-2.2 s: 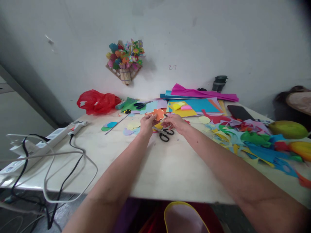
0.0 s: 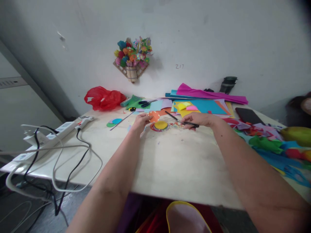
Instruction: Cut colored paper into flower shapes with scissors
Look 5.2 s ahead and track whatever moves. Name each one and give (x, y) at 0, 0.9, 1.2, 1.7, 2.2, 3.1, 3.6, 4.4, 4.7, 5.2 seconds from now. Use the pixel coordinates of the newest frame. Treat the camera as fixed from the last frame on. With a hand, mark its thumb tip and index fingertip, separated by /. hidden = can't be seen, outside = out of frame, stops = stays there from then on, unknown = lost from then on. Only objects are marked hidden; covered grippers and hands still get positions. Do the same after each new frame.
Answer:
orange paper flower: (154, 116) (159, 123) (159, 123) (159, 123) (159, 122) (158, 122) (158, 121) (156, 119) (155, 116) (158, 116)
black-handled scissors: (181, 122) (176, 128) (176, 128) (175, 128) (175, 128) (174, 126) (173, 127) (174, 126) (173, 128) (172, 132)
left hand: (153, 117)/(148, 119) (158, 122)/(154, 122) (159, 122)/(154, 123) (159, 122)/(154, 122) (159, 122)/(154, 122) (159, 121)/(153, 122) (158, 120)/(153, 121) (155, 118)/(150, 119) (154, 116)/(149, 117) (158, 116)/(153, 118)
right hand: (181, 129)/(181, 127) (177, 136)/(176, 132) (176, 136)/(175, 132) (176, 136)/(175, 132) (175, 136)/(175, 132) (172, 135)/(175, 132) (170, 134)/(174, 131) (173, 135)/(176, 132) (172, 134)/(173, 131) (167, 126)/(166, 128)

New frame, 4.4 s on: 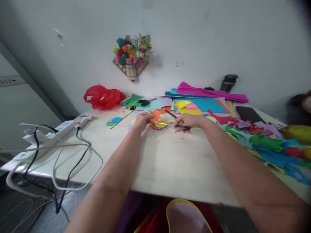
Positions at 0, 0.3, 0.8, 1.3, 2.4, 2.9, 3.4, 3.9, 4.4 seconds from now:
orange paper flower: (155, 117) (155, 115) (158, 115) (161, 116) (163, 119) (166, 121) (164, 119) (164, 118) (164, 116)
left hand: (154, 117)/(149, 117) (153, 115)/(149, 116) (158, 115)/(153, 116) (160, 115)/(154, 117) (163, 119)/(157, 120) (167, 121)/(161, 123) (165, 119)/(158, 121) (166, 118)/(162, 118) (166, 117)/(163, 117)
right hand: (173, 133)/(176, 131) (172, 132)/(173, 129) (167, 125)/(166, 126) (165, 119)/(165, 121) (168, 114)/(168, 116) (168, 120)/(170, 121) (166, 117)/(170, 120) (165, 117)/(170, 119) (164, 115)/(169, 117)

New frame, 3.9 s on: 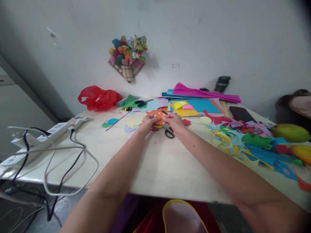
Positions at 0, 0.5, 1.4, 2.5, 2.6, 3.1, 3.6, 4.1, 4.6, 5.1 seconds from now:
orange paper flower: (160, 118) (161, 117) (151, 116) (150, 115) (150, 115) (153, 117) (154, 118) stops
black-handled scissors: (168, 131) (168, 131) (168, 129) (175, 120) (176, 121) (172, 125) (170, 125) stops
left hand: (162, 118)/(159, 119) (162, 118)/(160, 118) (153, 116)/(151, 116) (151, 116)/(149, 116) (151, 116)/(149, 116) (154, 118)/(152, 117) (155, 119)/(154, 118) stops
right hand: (161, 118)/(166, 119) (161, 116)/(165, 118) (170, 131)/(171, 128) (173, 125)/(173, 125) (174, 126)/(175, 125) (173, 132)/(174, 129) (170, 132)/(172, 129) (169, 132)/(170, 129) (166, 132)/(169, 129) (166, 130)/(169, 128)

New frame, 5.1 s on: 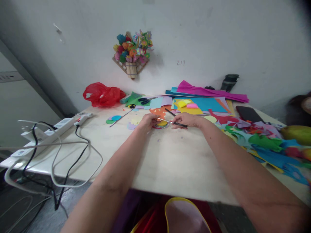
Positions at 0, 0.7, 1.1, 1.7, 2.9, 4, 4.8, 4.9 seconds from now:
black-handled scissors: (172, 123) (171, 122) (174, 125) (176, 117) (173, 116) stops
right hand: (170, 128)/(173, 127) (169, 129)/(173, 126) (172, 132)/(174, 128) (171, 122)/(177, 122) (166, 119)/(171, 122) stops

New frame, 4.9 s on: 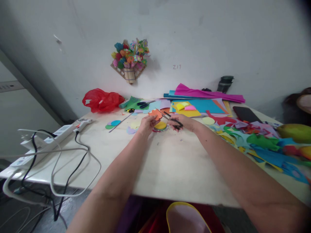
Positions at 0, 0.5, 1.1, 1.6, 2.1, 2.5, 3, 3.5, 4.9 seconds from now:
orange paper flower: (155, 115) (154, 118) (156, 123) (158, 126) (158, 126) stops
black-handled scissors: (172, 119) (175, 121) (177, 127) (176, 129) (175, 130) (174, 129) stops
left hand: (156, 116)/(156, 114) (154, 118)/(154, 117) (156, 124)/(155, 123) (157, 128)/(158, 126) (158, 127)/(158, 126) (157, 127)/(156, 125) (157, 127)/(155, 125) (157, 126)/(155, 125) (157, 125)/(157, 124)
right hand: (164, 123)/(170, 125) (172, 127)/(177, 129) (176, 134)/(177, 133) (176, 137)/(177, 135) (174, 138)/(176, 135) (173, 137)/(175, 135) (173, 137)/(175, 135) (172, 136)/(174, 134) (170, 135)/(173, 133)

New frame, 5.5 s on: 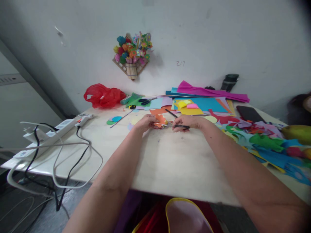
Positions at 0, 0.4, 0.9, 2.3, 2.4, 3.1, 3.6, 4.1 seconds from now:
orange paper flower: (159, 120) (157, 117) (160, 118) (157, 110) (155, 110) (154, 108) (155, 108) (156, 109)
black-handled scissors: (173, 126) (175, 128) (178, 109) (170, 112) (169, 112) (166, 120) stops
left hand: (159, 122)/(156, 121) (157, 117)/(156, 117) (160, 120)/(158, 119) (157, 112)/(152, 114) (156, 111)/(150, 114) (154, 110)/(152, 111) (156, 110)/(155, 111) (156, 111)/(155, 110)
right hand: (171, 133)/(175, 131) (174, 136)/(177, 133) (173, 117)/(176, 112) (163, 116)/(168, 116) (163, 116)/(168, 117) (158, 119)/(164, 124) stops

